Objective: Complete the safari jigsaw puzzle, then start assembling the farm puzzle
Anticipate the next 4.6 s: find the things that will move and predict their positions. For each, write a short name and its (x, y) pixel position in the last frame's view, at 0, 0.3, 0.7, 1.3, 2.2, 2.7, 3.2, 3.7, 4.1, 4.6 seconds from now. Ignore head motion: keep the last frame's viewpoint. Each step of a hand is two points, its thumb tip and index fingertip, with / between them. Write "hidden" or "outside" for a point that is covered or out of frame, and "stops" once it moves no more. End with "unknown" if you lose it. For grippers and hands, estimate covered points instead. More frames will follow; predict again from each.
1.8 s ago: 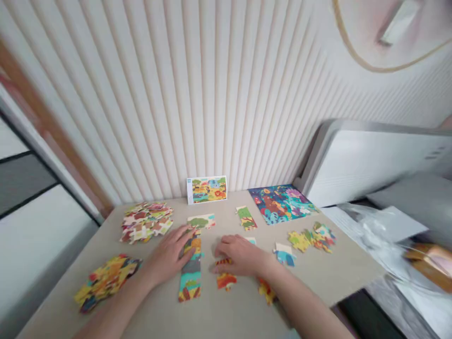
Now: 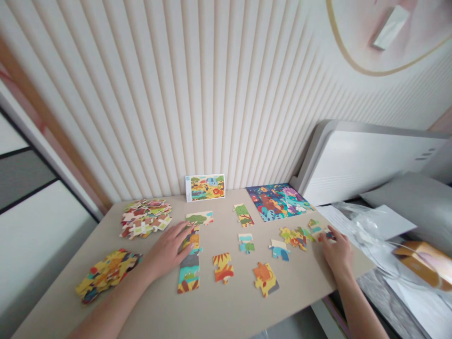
cloud and red arch puzzle piece: (330, 235) (273, 224) (216, 211) (212, 215) (207, 217) stops
blue elephant puzzle piece: (279, 250) (279, 250) (279, 250) (279, 250) (279, 250) (279, 250) (279, 250) (279, 250) (273, 247) (224, 213)
right hand: (323, 233)/(329, 228) (280, 224)/(280, 213) (222, 210)/(222, 207) (221, 213)/(222, 208) (246, 209)/(244, 211) (249, 224)/(244, 217) (251, 217)/(247, 217) (279, 249)/(277, 236) (276, 248)/(276, 242) (227, 209)/(227, 208)

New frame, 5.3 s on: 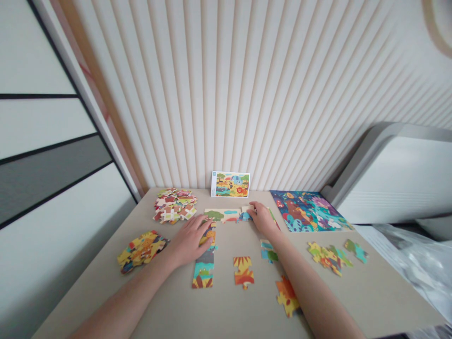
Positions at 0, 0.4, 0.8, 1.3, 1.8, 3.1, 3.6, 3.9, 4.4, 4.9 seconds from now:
sky and bush puzzle piece: (267, 250) (267, 250) (267, 250) (267, 250) (268, 249) (257, 216) stops
right hand: (250, 210)/(249, 204) (247, 214)/(244, 215) (268, 218)/(264, 215) (276, 225)/(274, 223) (276, 263)/(273, 243) (263, 215)/(262, 213) (260, 219)/(258, 216) (263, 219)/(262, 218) (274, 230)/(275, 215) (270, 218)/(274, 216)

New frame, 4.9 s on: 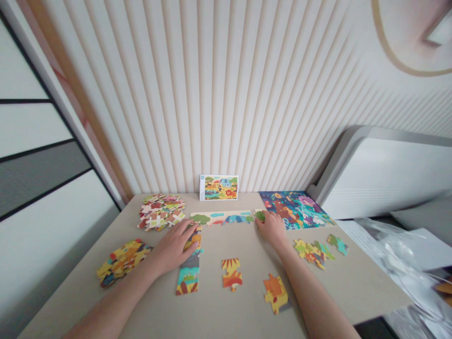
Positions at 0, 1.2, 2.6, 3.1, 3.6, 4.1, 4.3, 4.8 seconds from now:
left hand: (196, 241)/(199, 226) (196, 241)/(200, 227) (196, 241)/(200, 226) (197, 240)/(203, 228) (195, 237)/(199, 229) (191, 238)/(195, 234) (188, 238)/(194, 234) (186, 236)/(195, 234)
right hand: (259, 219)/(262, 216) (255, 221)/(252, 217) (264, 222)/(263, 220) (263, 221)/(261, 219) (268, 217)/(263, 215) (268, 216)/(264, 214) (268, 220)/(265, 212) (314, 257)/(322, 252)

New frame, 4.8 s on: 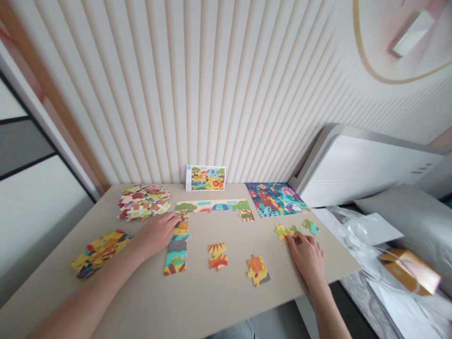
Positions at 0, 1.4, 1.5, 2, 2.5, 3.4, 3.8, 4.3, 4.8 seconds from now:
yellow multicolored animal puzzle piece: (295, 238) (303, 243) (303, 242) (247, 220) (237, 215) (231, 224) stops
yellow and red striped puzzle piece: (218, 256) (218, 256) (218, 256) (218, 256) (218, 256) (219, 258) (218, 258) (209, 261) (212, 256)
left hand: (172, 225)/(182, 224) (169, 226)/(185, 219) (169, 226)/(184, 220) (169, 228)/(184, 223) (172, 227)/(184, 224) (212, 272)/(221, 247) (210, 272)/(221, 242) (212, 277)/(207, 252) (209, 269)/(210, 244)
right hand: (291, 239)/(298, 234) (293, 237)/(303, 240) (295, 236)/(305, 239) (249, 215)/(248, 212) (241, 212)/(242, 210) (234, 219)/(234, 218) stops

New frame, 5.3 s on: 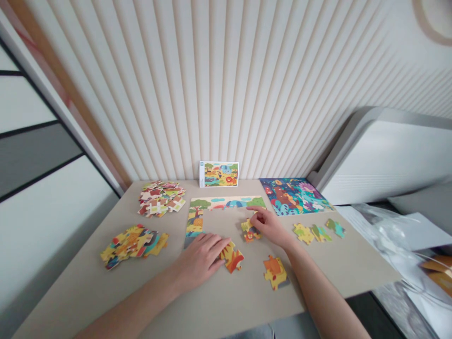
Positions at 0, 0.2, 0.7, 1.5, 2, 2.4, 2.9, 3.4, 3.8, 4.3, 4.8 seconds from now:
yellow multicolored animal puzzle piece: (250, 230) (248, 237) (255, 251) (254, 254) (267, 236) (274, 235) stops
yellow and red striped puzzle piece: (232, 257) (232, 262) (231, 269) (234, 271) (250, 250) (262, 245) stops
orange, yellow and gray puzzle piece: (275, 272) (275, 272) (275, 272) (275, 272) (282, 256) (291, 258) stops
yellow and lime puzzle piece: (304, 234) (304, 234) (304, 234) (304, 234) (304, 234) (304, 234) (304, 234) (304, 234) (303, 234) (302, 239) (249, 253)
left hand: (222, 260)/(233, 241) (220, 259)/(235, 245) (222, 261)/(238, 252) (189, 219)/(198, 215) (194, 223)/(201, 221) stops
right hand: (252, 219)/(247, 212) (252, 227)/(244, 227) (249, 230)/(251, 239) (240, 249)/(237, 243) (257, 264)/(247, 246) (286, 247)/(278, 235) (328, 240)/(326, 233) (316, 240)/(316, 234) (310, 245)/(310, 230) (308, 249)/(303, 233) (255, 266)/(251, 247)

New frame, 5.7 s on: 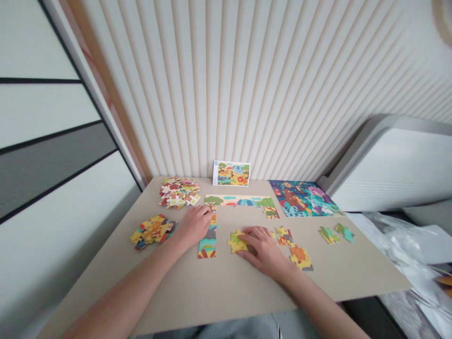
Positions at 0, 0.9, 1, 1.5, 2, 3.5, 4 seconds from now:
yellow and lime puzzle piece: (238, 242) (262, 239) (262, 239) (262, 239) (262, 239) (262, 239) hidden
teal and green puzzle piece: (345, 233) (344, 232) (344, 233) (320, 226) (242, 242) (223, 245) (224, 247)
left hand: (210, 218)/(215, 218) (210, 218)/(215, 216) (209, 218)/(215, 216) (210, 218)/(215, 216) (210, 219)/(216, 218) (210, 219)/(216, 217) (219, 240)/(226, 222)
right hand: (241, 254)/(238, 239) (339, 237)/(342, 231) (340, 235)/(349, 230) (322, 231)/(326, 216) (254, 247)/(236, 231) (226, 256)/(219, 253) (248, 226)/(240, 221)

